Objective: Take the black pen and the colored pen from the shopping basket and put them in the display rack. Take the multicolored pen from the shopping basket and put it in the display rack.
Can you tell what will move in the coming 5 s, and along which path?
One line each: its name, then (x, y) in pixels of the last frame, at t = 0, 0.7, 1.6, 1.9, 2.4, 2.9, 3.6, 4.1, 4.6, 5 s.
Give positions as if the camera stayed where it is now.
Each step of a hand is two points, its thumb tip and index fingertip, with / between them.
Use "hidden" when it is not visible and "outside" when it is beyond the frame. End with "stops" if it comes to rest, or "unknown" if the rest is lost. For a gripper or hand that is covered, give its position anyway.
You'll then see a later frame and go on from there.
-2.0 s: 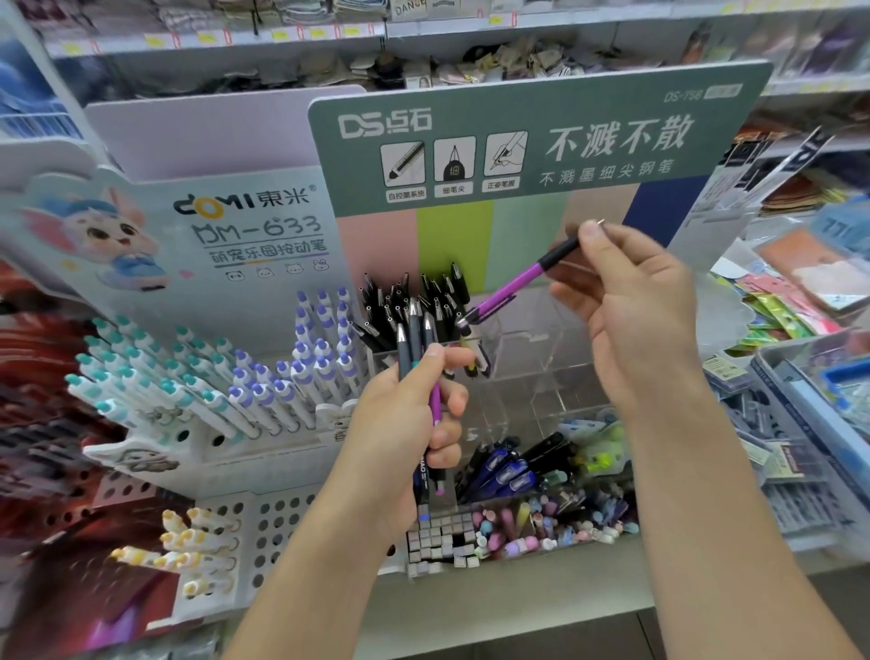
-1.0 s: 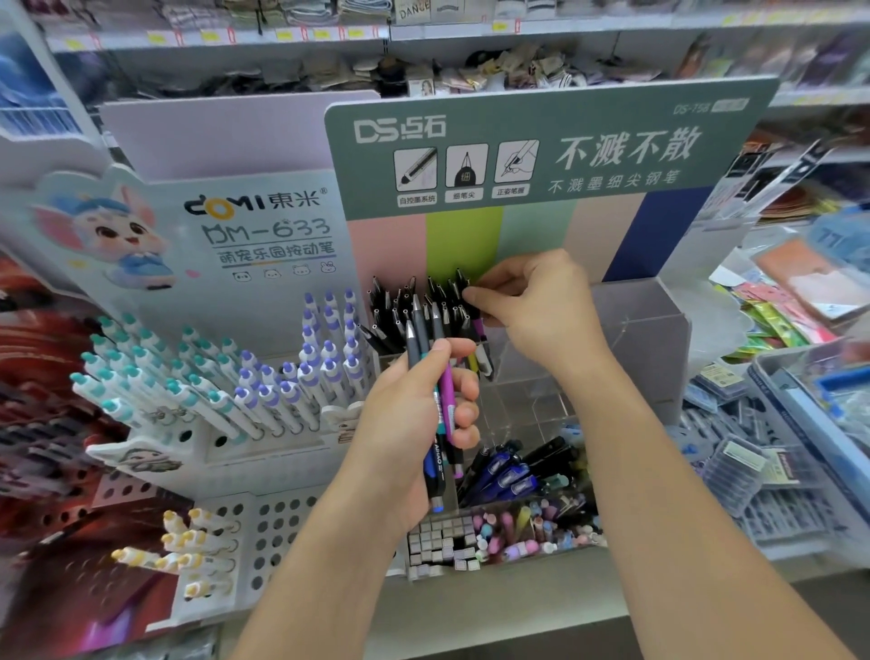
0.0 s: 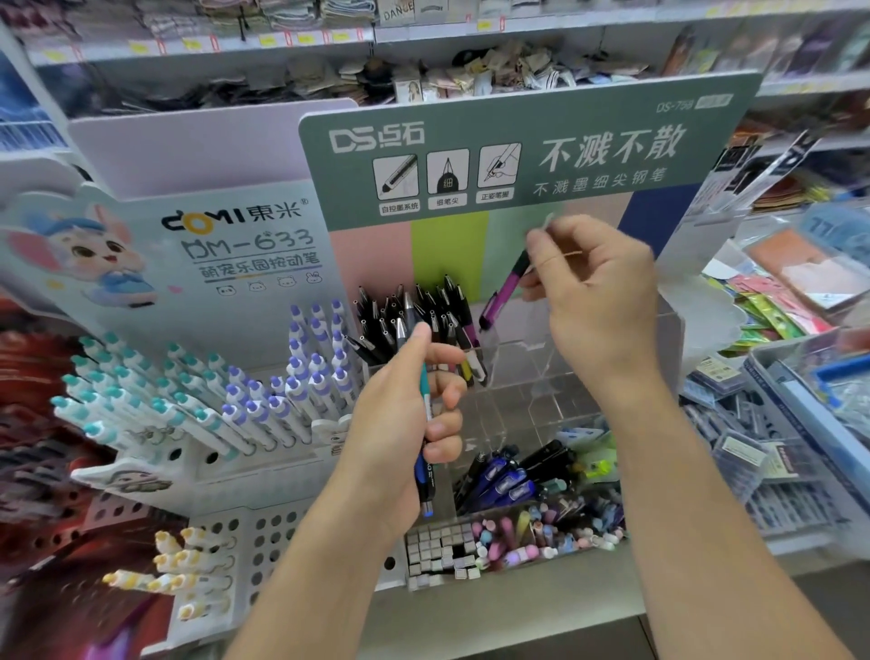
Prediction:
purple pen with black grip: (514, 279) (477, 318) (478, 325) hidden hidden hidden hidden hidden hidden hidden
teal pen with black grip: (426, 389) (432, 379) (518, 280) (479, 319) hidden hidden hidden hidden hidden hidden
blue pen with black grip: (417, 425) (419, 424) (419, 412) (417, 392) (429, 380) (473, 375) (474, 325) hidden hidden hidden
left hand: (429, 330)/(464, 361) (442, 349)/(458, 360) (412, 354)/(432, 369) (408, 339)/(443, 343) (425, 342)/(461, 333) (479, 335)/(508, 359) (399, 331)/(439, 348) (483, 342)/(515, 365) outside outside
right hand: (537, 236)/(527, 246) (494, 286)/(487, 290) (539, 254)/(538, 247) (472, 307)/(478, 312) (490, 285)/(483, 313) (500, 303)/(486, 311) (466, 302)/(466, 298) (551, 309)/(557, 321) outside outside

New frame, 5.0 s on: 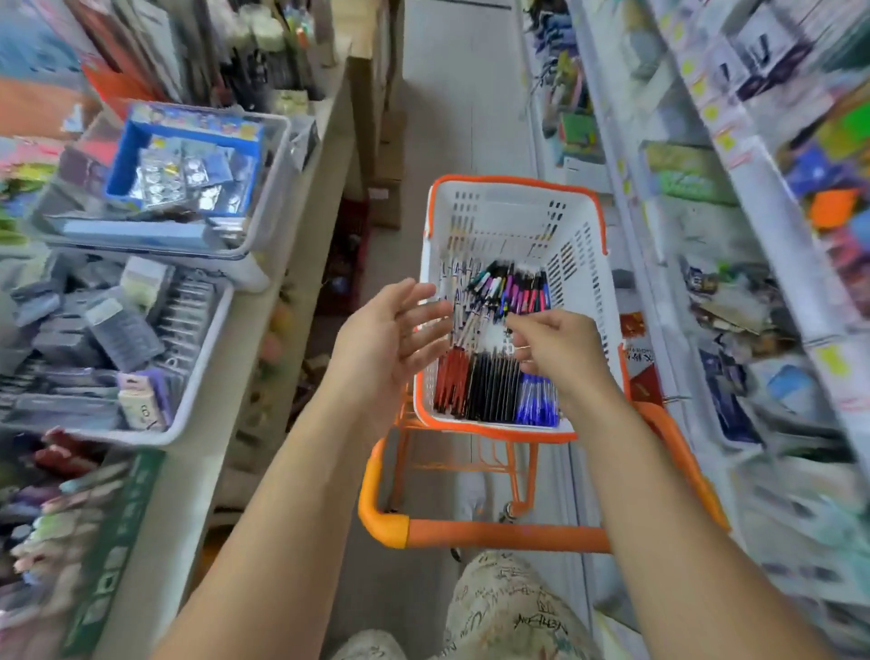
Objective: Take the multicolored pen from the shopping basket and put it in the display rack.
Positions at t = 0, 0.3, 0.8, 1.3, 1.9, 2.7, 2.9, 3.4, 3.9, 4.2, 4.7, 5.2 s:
bunch of multicolored pens: (506, 291) (506, 291) (514, 278) (519, 284) (524, 290) (528, 294) (526, 294) (521, 291) (522, 288) (532, 284) (541, 279) (518, 304)
left hand: (412, 284)/(438, 293) (479, 247)/(492, 252) (463, 249)/(469, 254) (466, 247)/(473, 251) (464, 246)/(472, 250) (470, 242)/(475, 243) (472, 241)/(477, 243) (472, 241)/(478, 244) (473, 243)/(478, 244) (473, 243)/(477, 244) (488, 274)/(501, 291) (491, 297)/(503, 291)
right hand: (506, 319)/(509, 333) (529, 275)/(561, 286) (480, 259)/(503, 268) (495, 275)/(531, 272) (503, 284)/(533, 273) (516, 289)/(532, 279) (507, 292)/(533, 278) (504, 296)/(531, 279) (514, 294)/(529, 280) (519, 279)/(536, 273) (522, 277)/(530, 272) (499, 293)/(496, 294)

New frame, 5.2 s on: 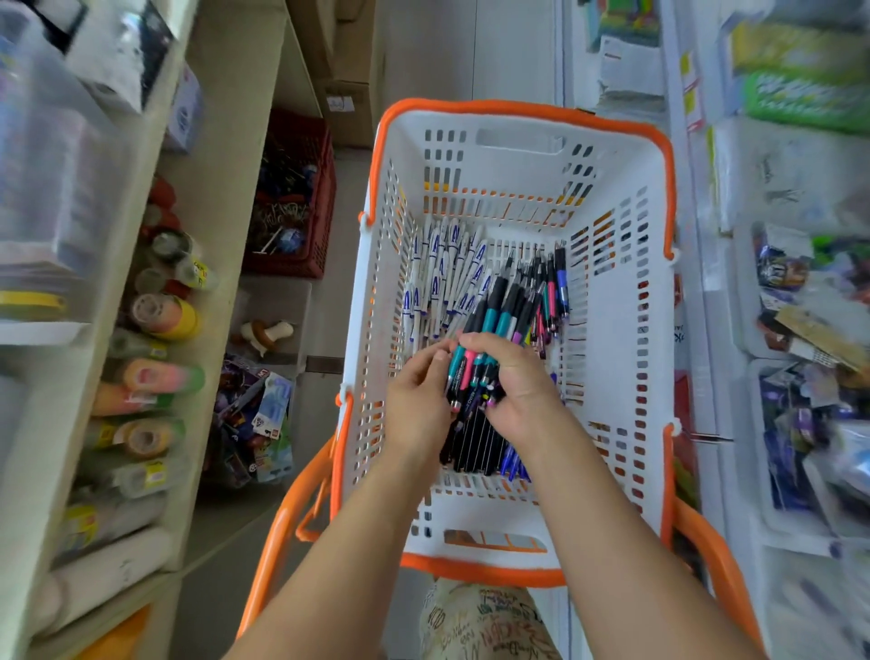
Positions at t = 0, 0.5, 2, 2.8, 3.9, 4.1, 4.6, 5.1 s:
bunch of multicolored pens: (489, 347) (487, 369) (440, 445) (400, 399) hidden hidden hidden hidden
left hand: (440, 353)/(460, 340) (446, 363)/(456, 341) (464, 466)/(455, 448) (437, 381)/(447, 393) unknown
right hand: (454, 345)/(453, 338) (449, 381)/(462, 361) (459, 324)/(442, 320) (403, 340)/(393, 348) unknown

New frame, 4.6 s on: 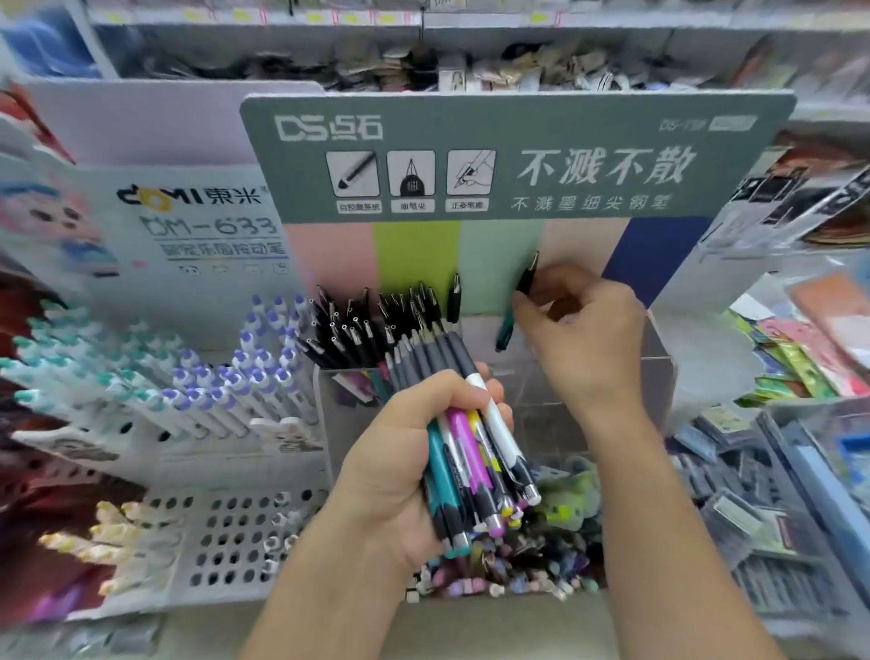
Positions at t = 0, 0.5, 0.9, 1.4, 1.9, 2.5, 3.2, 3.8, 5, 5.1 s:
bunch of multicolored pens: (457, 433) (473, 400) (477, 410) (466, 431) (465, 433) (471, 452) (477, 454) (461, 448) (457, 457) (458, 459)
teal pen with black grip: (517, 302) (518, 312) (474, 331) stops
white pen with black grip: (492, 416) (516, 391) (515, 405) (508, 429) (577, 323) (520, 327) (463, 337) stops
yellow pen with black grip: hidden hidden hidden hidden (476, 439) (484, 453) (504, 449) (560, 302) (484, 344) (484, 344)
left hand: (503, 414)/(511, 378) (529, 377)/(535, 343) (532, 401)/(531, 390) (514, 415)/(501, 399) (516, 409)/(514, 393) (529, 418)/(529, 412) (539, 421)/(543, 428) (507, 416)/(502, 414) (514, 430)/(509, 428) (516, 427)/(498, 421)
right hand: (517, 294)/(522, 297) (521, 314)/(537, 302) (492, 318)/(489, 351) (492, 369)/(487, 387) (598, 283)/(599, 295) (516, 319)/(523, 312) (492, 375)/(501, 402) (616, 271)/(616, 275) (460, 382)/(472, 397) (455, 384)/(468, 400)

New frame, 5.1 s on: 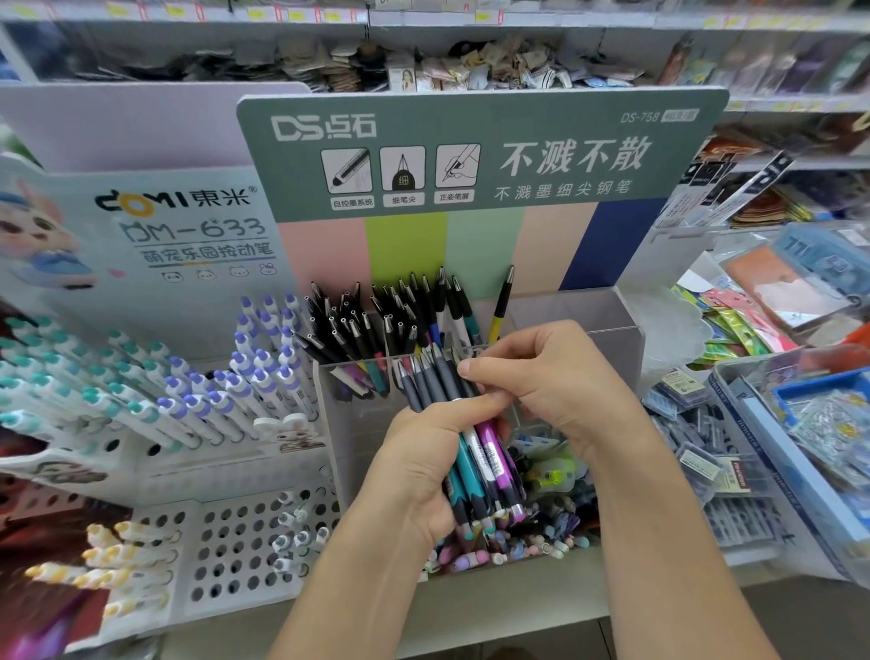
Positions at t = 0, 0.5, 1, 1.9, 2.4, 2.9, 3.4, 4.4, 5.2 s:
bunch of multicolored pens: (462, 435) (458, 433) (454, 428) (460, 429) (451, 431) (446, 430) (457, 425) (459, 439) (441, 437)
purple pen with black grip: (487, 435) (496, 419) (494, 297) (459, 327) stops
purple pen with black grip: hidden hidden (485, 426) (494, 421) (519, 291) (501, 322) stops
purple pen with black grip: hidden hidden hidden (484, 432) (478, 427) (476, 427) (484, 428) (505, 402) (489, 330)
white pen with black grip: hidden hidden hidden hidden hidden hidden (466, 437) (470, 443) (445, 443)
left hand: (515, 398)/(493, 398) (509, 386)/(514, 397) (492, 390)/(492, 398) (504, 405)/(514, 400) (487, 396)/(480, 375) (484, 396)/(479, 376) (505, 407)/(509, 405) (516, 398)/(527, 403) (486, 391)/(478, 402)
right hand: (454, 366)/(467, 380) (484, 349)/(490, 362) (517, 264)/(514, 256) (466, 370)/(468, 376) (538, 271)/(536, 264) (502, 305)/(518, 285) (459, 361)/(460, 379) (499, 340)/(507, 358) (477, 307)/(491, 295)

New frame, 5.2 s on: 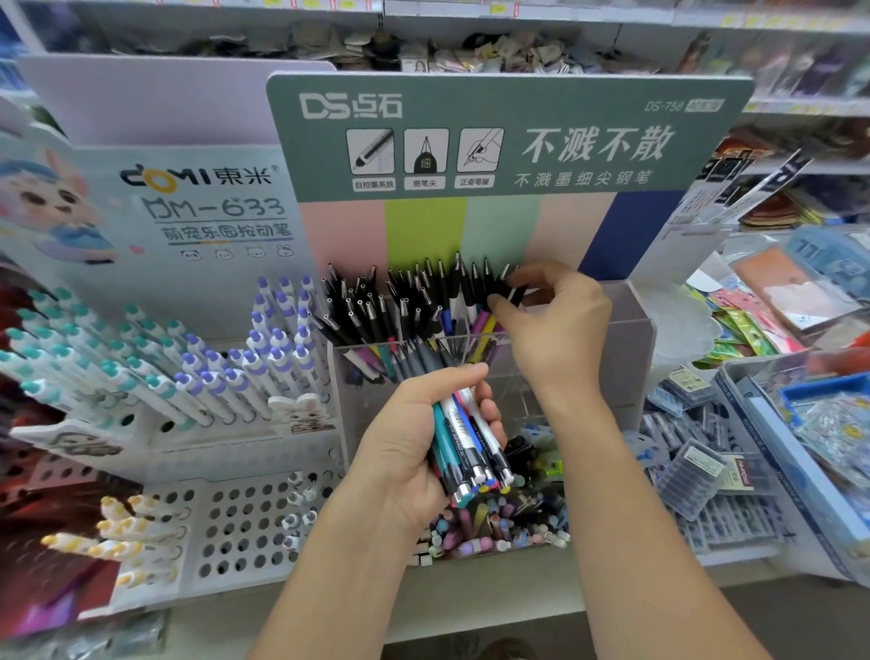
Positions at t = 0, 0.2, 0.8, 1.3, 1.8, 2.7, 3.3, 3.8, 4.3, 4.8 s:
bunch of multicolored pens: (454, 419) (458, 418) (473, 431) (475, 426) (469, 427) (471, 425) (477, 434) (462, 423) (467, 418) (485, 426)
white pen with black grip: (459, 425) (462, 421) (492, 430) (496, 371) (530, 285) (498, 314) stops
teal pen with black grip: hidden hidden hidden (465, 433) (465, 435) (469, 433) (489, 437) (550, 265) (510, 309) (513, 304)
left hand: (501, 375)/(492, 386) (504, 374)/(495, 385) (532, 404)/(514, 398) (518, 350)/(522, 375) (504, 355)/(492, 380) (512, 353)/(498, 371) (542, 389)/(521, 395) (487, 360)/(483, 376) (504, 370)/(500, 389) (534, 375)/(542, 400)
right hand: (491, 295)/(505, 284) (482, 302)/(512, 273) (455, 358)/(471, 377) (505, 314)/(507, 331) (537, 263)/(538, 272) (509, 293)/(509, 273) (478, 354)/(489, 373) (583, 224)/(583, 223) (515, 279)/(514, 288) (501, 354)/(502, 379)

